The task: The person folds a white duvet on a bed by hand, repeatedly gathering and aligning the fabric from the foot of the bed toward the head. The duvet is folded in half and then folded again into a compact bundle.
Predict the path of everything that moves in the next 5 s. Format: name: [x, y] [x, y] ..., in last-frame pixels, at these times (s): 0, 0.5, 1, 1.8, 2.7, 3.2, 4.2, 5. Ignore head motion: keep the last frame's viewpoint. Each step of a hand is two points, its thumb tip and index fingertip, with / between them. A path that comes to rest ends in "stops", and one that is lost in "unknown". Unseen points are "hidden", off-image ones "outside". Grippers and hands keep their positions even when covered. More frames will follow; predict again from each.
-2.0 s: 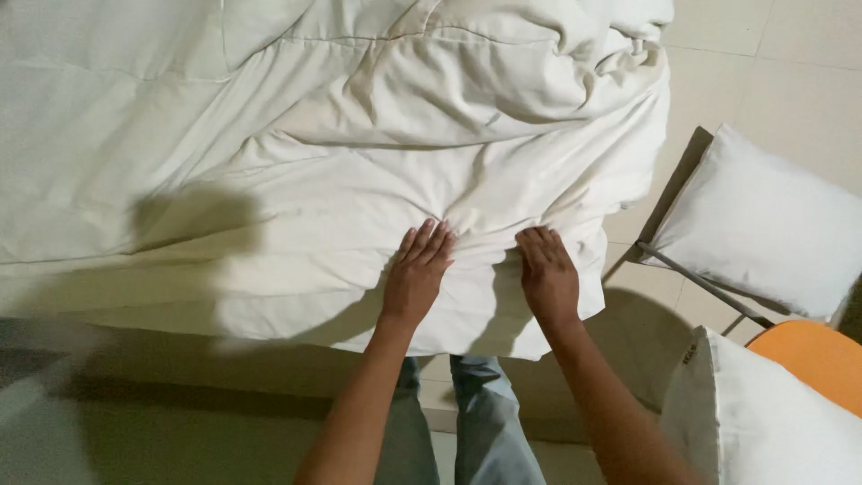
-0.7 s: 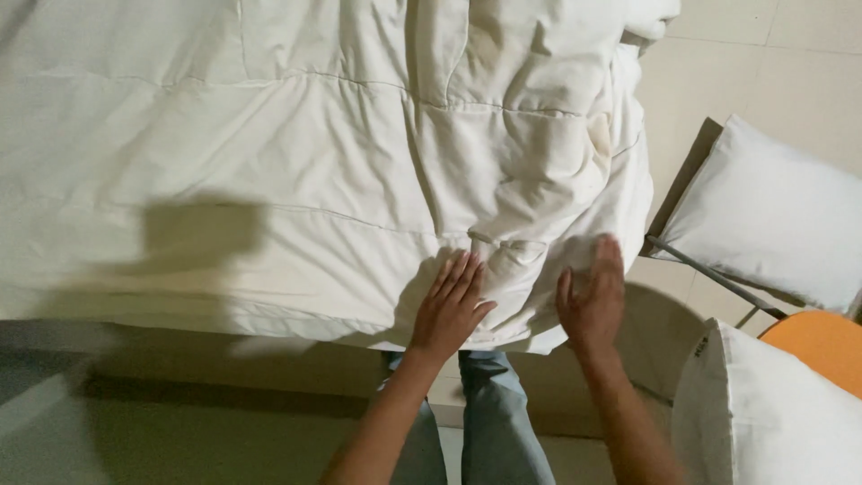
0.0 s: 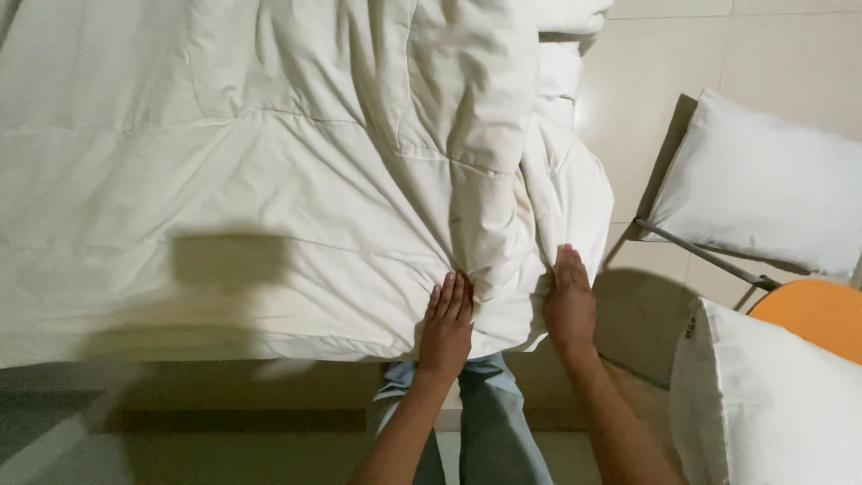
white duvet: [323, 182] [297, 207] [289, 154] [317, 91] [327, 121] [328, 124] [236, 105] [236, 105]
left hand: [470, 314]/[467, 281] [458, 375]/[457, 342] [394, 313]/[372, 273] [310, 203]/[320, 176] [300, 266]/[310, 236] [326, 314]/[306, 275] [343, 316]/[307, 297] [361, 226]/[325, 213]
right hand: [556, 274]/[564, 246] [543, 342]/[550, 313] [515, 295]/[539, 258] [379, 214]/[364, 185] [406, 264]/[388, 238] [395, 297]/[385, 261] [380, 281]/[375, 240] [379, 201]/[354, 157]

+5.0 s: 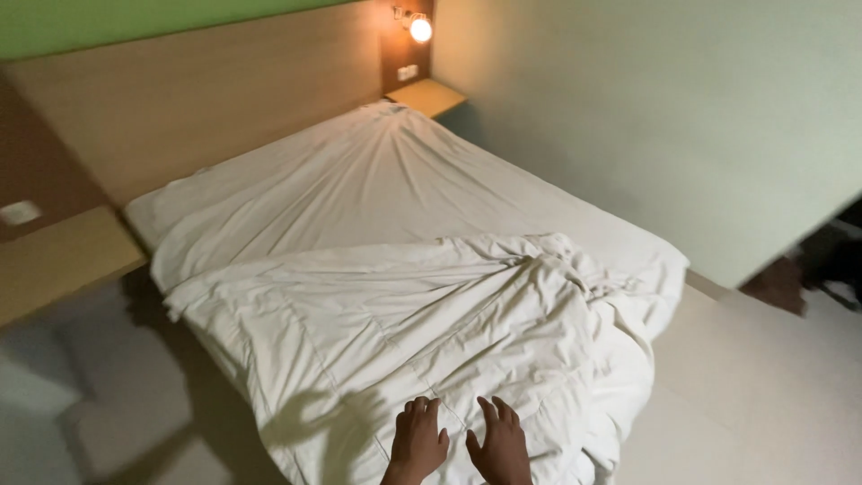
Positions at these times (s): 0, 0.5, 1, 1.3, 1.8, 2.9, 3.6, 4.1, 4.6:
left hand: [445, 433]/[434, 401] [464, 416]/[448, 391] [469, 396]/[453, 370] [471, 386]/[454, 363] [488, 382]/[467, 360] [501, 350]/[482, 335] [497, 342]/[481, 328] [498, 344]/[480, 333] [514, 337]/[492, 331]
right hand: [470, 434]/[482, 394] [489, 402]/[489, 370] [498, 386]/[496, 354] [504, 373]/[503, 347] [516, 360]/[513, 334] [527, 325]/[517, 303] [530, 313]/[517, 292] [525, 311]/[512, 292] [514, 308]/[500, 287]

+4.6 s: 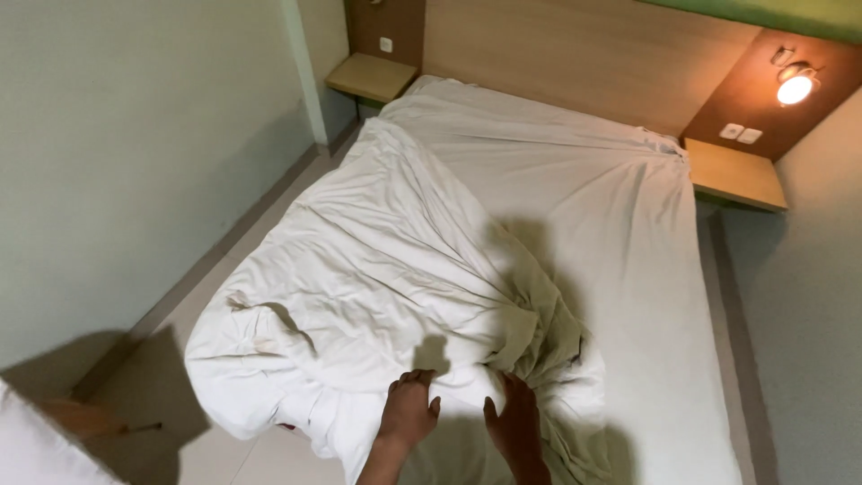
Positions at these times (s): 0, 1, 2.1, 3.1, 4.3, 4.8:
white duvet: [384, 290] [384, 290] [384, 290] [384, 290] [441, 408] [438, 412]
left hand: [435, 401]/[433, 372] [441, 401]/[439, 372] [469, 406]/[458, 379] [465, 425]/[451, 399] [476, 473]/[457, 436] outside/[470, 460]
right hand: [487, 402]/[502, 371] [490, 407]/[508, 373] [521, 400]/[528, 365] [518, 419]/[523, 386] [497, 463]/[499, 433] outside/[496, 461]

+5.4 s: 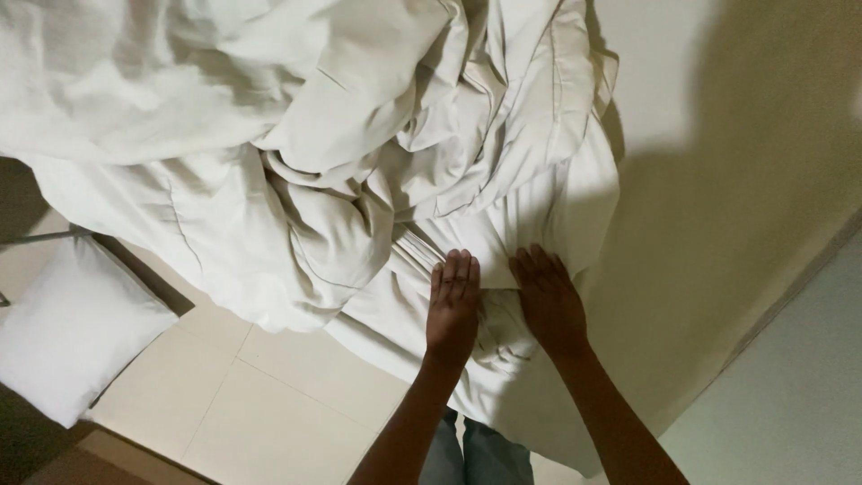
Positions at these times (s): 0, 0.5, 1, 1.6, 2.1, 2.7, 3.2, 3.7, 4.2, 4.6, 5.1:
white duvet: [350, 135] [336, 136] [346, 154] [330, 167] [347, 158] [384, 169] [350, 159] [355, 208] [384, 184] [340, 173] [292, 158]
left hand: [470, 291]/[473, 259] [473, 317]/[479, 280] [494, 310]/[479, 265] [471, 284]/[453, 250] [464, 279]/[447, 250] [479, 290]/[458, 265] [492, 316]/[471, 287] [494, 333]/[458, 297] [494, 308]/[459, 274] [500, 330]/[475, 295] [517, 357]/[491, 323]
right hand: [523, 290]/[514, 258] [525, 316]/[519, 280] [536, 284]/[561, 239] [578, 256]/[595, 206] [594, 257]/[588, 207] [591, 239]/[581, 204] [611, 269]/[597, 230] [593, 279]/[607, 228] [558, 290]/[541, 250] [559, 315]/[544, 279] [564, 333]/[542, 297]

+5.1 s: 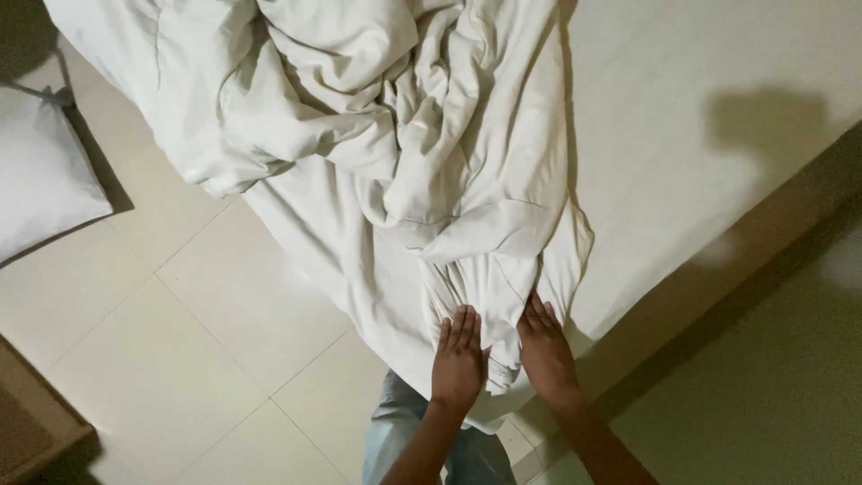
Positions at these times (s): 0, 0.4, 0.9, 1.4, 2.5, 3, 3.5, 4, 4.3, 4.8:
white duvet: [397, 121] [395, 134] [387, 143] [404, 130] [391, 138] [388, 131] [397, 131] [398, 134] [384, 133] [370, 130]
left hand: [488, 346]/[473, 313] [475, 332]/[449, 290] [446, 286]/[435, 245] [438, 277]/[435, 245] [500, 324]/[479, 297] [515, 335]/[478, 295] [427, 269]/[381, 265] [440, 272]/[410, 259] [443, 287]/[409, 267] [476, 296]/[445, 280]
right hand: [531, 336]/[520, 303] [511, 320]/[527, 284] [477, 263]/[470, 227] [496, 265]/[473, 240] [551, 294]/[515, 271] [551, 308]/[520, 270] [455, 282]/[462, 220] [470, 261]/[457, 238] [475, 267]/[457, 242] [507, 258]/[484, 241]

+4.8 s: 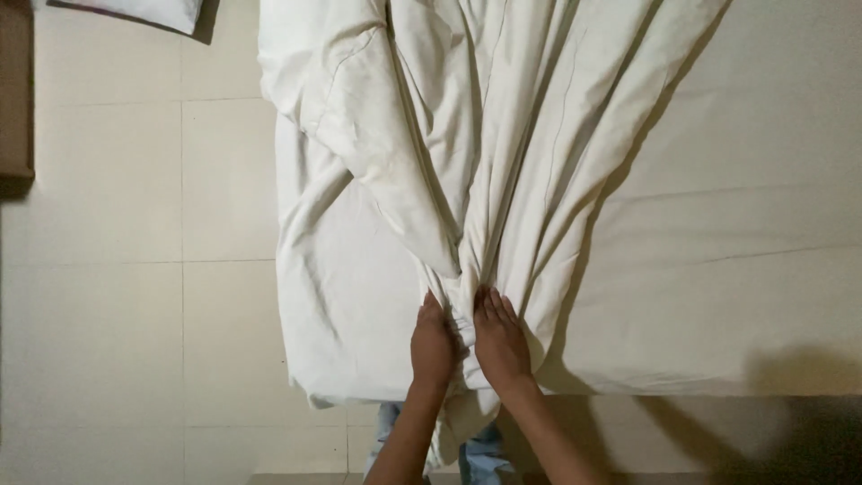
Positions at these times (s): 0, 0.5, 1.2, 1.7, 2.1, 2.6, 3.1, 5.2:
white duvet: [471, 141] [472, 153] [481, 170] [480, 164] [476, 180] [479, 180] [487, 184] outside
left hand: [445, 321]/[434, 292] [461, 358]/[453, 330] [415, 287]/[383, 269] [419, 247]/[418, 255] [414, 291]/[415, 295] [427, 326]/[428, 322] [440, 351]/[440, 343] [559, 248]/[552, 222]
right hand: [485, 319]/[481, 291] [500, 355]/[495, 323] [456, 324]/[474, 270] [453, 273]/[442, 240] [453, 318]/[440, 285] [474, 351]/[459, 316] [491, 377]/[473, 341] [682, 234]/[698, 187]

